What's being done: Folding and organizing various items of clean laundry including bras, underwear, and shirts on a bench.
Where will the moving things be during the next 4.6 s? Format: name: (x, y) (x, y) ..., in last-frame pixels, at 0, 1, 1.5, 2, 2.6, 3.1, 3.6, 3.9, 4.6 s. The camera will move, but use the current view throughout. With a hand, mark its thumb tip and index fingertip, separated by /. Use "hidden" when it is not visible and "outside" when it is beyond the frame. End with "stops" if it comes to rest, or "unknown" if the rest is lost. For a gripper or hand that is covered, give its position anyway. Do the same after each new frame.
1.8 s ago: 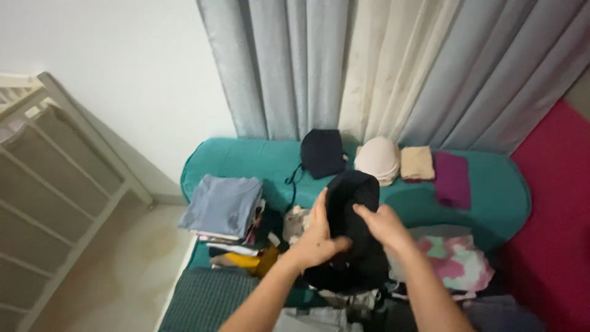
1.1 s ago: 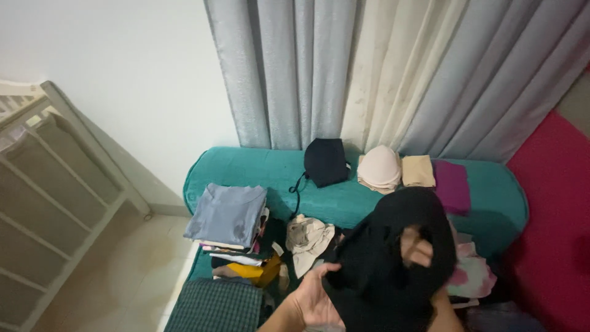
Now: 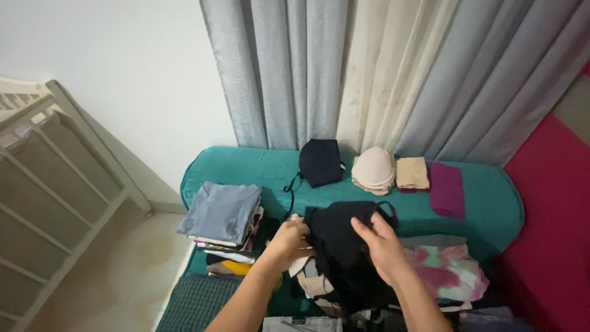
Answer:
black crop-top bra: (343, 242) (321, 224) (357, 213) (342, 231) (330, 216) (340, 188) (349, 183) (357, 207) (344, 214)
left hand: (313, 228)/(314, 223) (321, 208)/(314, 199) (280, 199)/(262, 191) (355, 180)/(347, 182) (271, 190)/(268, 189) (259, 179)/(242, 169) (266, 151)/(260, 139) (332, 173)/(323, 153) (345, 166)/(346, 145)
right hand: (355, 220)/(349, 212) (340, 193)/(335, 197) (425, 199)/(432, 194) (355, 203)/(354, 188) (408, 251)/(420, 233) (413, 175)/(427, 153) (424, 156)/(414, 160) (378, 164)/(400, 156) (367, 179)/(360, 171)

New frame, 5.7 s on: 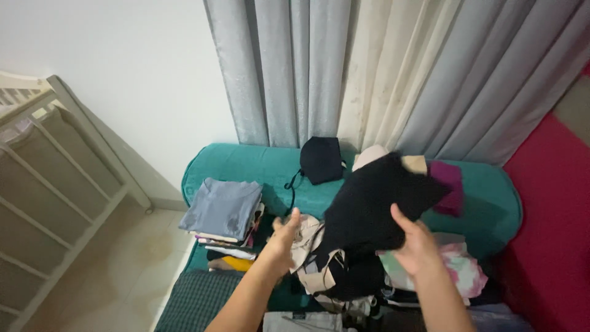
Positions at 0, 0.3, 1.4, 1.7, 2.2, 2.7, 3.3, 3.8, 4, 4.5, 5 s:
black crop-top bra: (378, 203) (357, 207) (349, 252) (356, 244) (369, 247) (352, 221) (334, 154) (331, 150) (335, 152) (333, 161) (333, 161)
cream crop-top bra: (307, 236) (307, 236) (307, 236) (307, 236) (307, 236) (307, 236) (307, 236) (307, 236) (307, 236) (302, 240) (332, 235)
left hand: (297, 209)/(283, 218) (308, 212)/(333, 222) (322, 224)/(326, 229) (322, 242)/(332, 251) (349, 254)/(358, 253) (324, 245)/(324, 248) (335, 167)/(333, 147) (334, 174)/(333, 150) (337, 174)/(334, 150) (297, 252)/(293, 244) (325, 195)/(333, 197)
right hand: (396, 207)/(386, 202) (372, 215)/(366, 214) (373, 242)/(353, 243) (373, 240)/(352, 244) unknown

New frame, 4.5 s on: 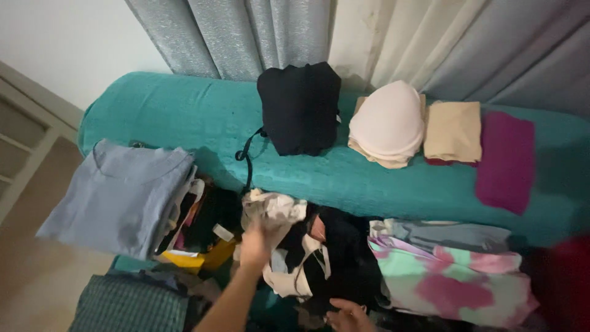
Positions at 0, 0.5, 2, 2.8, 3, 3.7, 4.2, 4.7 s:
black crop-top bra: (300, 109) (300, 109) (244, 281) outside (256, 304) (271, 216) (215, 155) (212, 149)
cream crop-top bra: (275, 214) (287, 295) (318, 302) stops
left hand: (266, 233)/(261, 220) (270, 218)/(293, 213) (250, 280)/(232, 263) (221, 297)/(230, 268) (243, 255)/(246, 216) (258, 218)/(243, 217) (200, 147)/(211, 148) (201, 147)/(213, 145)
right hand: (355, 309)/(338, 297) (354, 259)/(342, 249) (295, 305)/(293, 297) outside/(279, 266) (285, 286)/(280, 263) (303, 214)/(308, 211) (322, 91)/(357, 103) (318, 89)/(342, 110)

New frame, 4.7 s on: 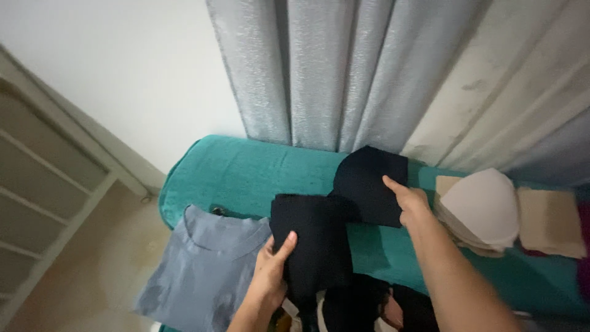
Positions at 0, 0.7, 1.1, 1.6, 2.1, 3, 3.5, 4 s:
black crop-top bra: (313, 244) (366, 191) (386, 207) (382, 220) (375, 220) (389, 209) stops
dark navy padded bra: (371, 186) (484, 144) (410, 118) (393, 171) (390, 171) (390, 170) (397, 168) (397, 168)
left hand: (292, 234)/(293, 226) (356, 174)/(347, 175) (370, 187)/(364, 186) (363, 184)/(366, 180) (361, 184)/(364, 176) (369, 182)/(358, 157) (343, 202)/(333, 187) outside
right hand: (384, 175)/(401, 192) (514, 131)/(526, 130) (444, 120)/(449, 116) (417, 168)/(417, 159) (368, 184)/(383, 158) (380, 167)/(398, 144) (442, 235)/(457, 220) outside

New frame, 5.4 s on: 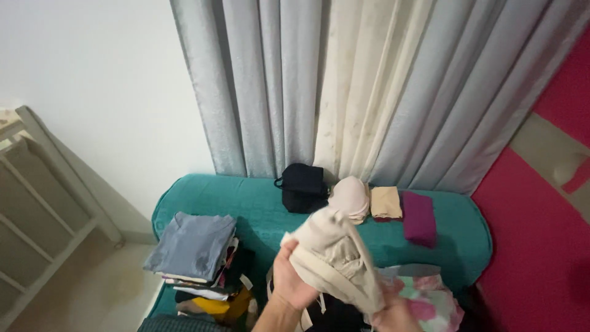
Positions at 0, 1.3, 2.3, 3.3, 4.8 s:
cream crop-top bra: (336, 258) (331, 304) (302, 284) (328, 251) (329, 289)
left hand: (294, 236)/(328, 223) (279, 259)/(291, 262) (297, 243)/(295, 232) (273, 216)/(275, 209) (271, 247)/(298, 254)
right hand: (397, 271)/(384, 259) (370, 268)/(367, 255) (353, 235)/(346, 223) (399, 231)/(402, 224) (412, 262)/(400, 255)

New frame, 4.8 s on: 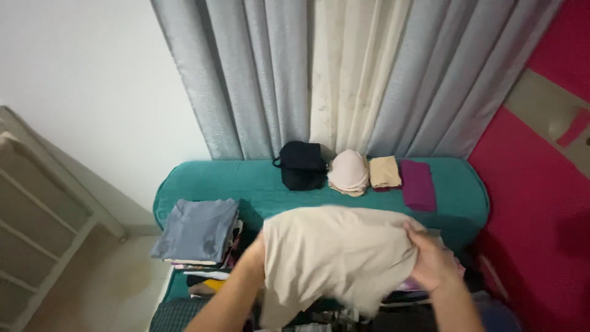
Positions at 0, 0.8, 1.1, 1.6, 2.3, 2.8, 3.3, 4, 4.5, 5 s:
cream crop-top bra: (334, 256) (344, 221) (340, 224) (311, 283) (342, 262) (342, 289) (353, 285) (345, 268) (358, 258) (387, 265)
left hand: (273, 225)/(299, 228) (272, 195)/(275, 184) (296, 212)/(285, 178) (306, 251)/(320, 221) (318, 252)/(317, 240) (349, 257)/(342, 238) (345, 276)/(335, 284) (336, 269)/(342, 243) (344, 236)/(362, 244) (383, 270)/(380, 241)
right hand: (410, 226)/(398, 220) (441, 187)/(436, 189) (421, 208)/(426, 185) (347, 293)/(343, 273) (380, 248)/(389, 226) (340, 288)/(338, 262) (365, 267)/(353, 259) (369, 282)/(370, 249) (369, 278)/(372, 258) unknown

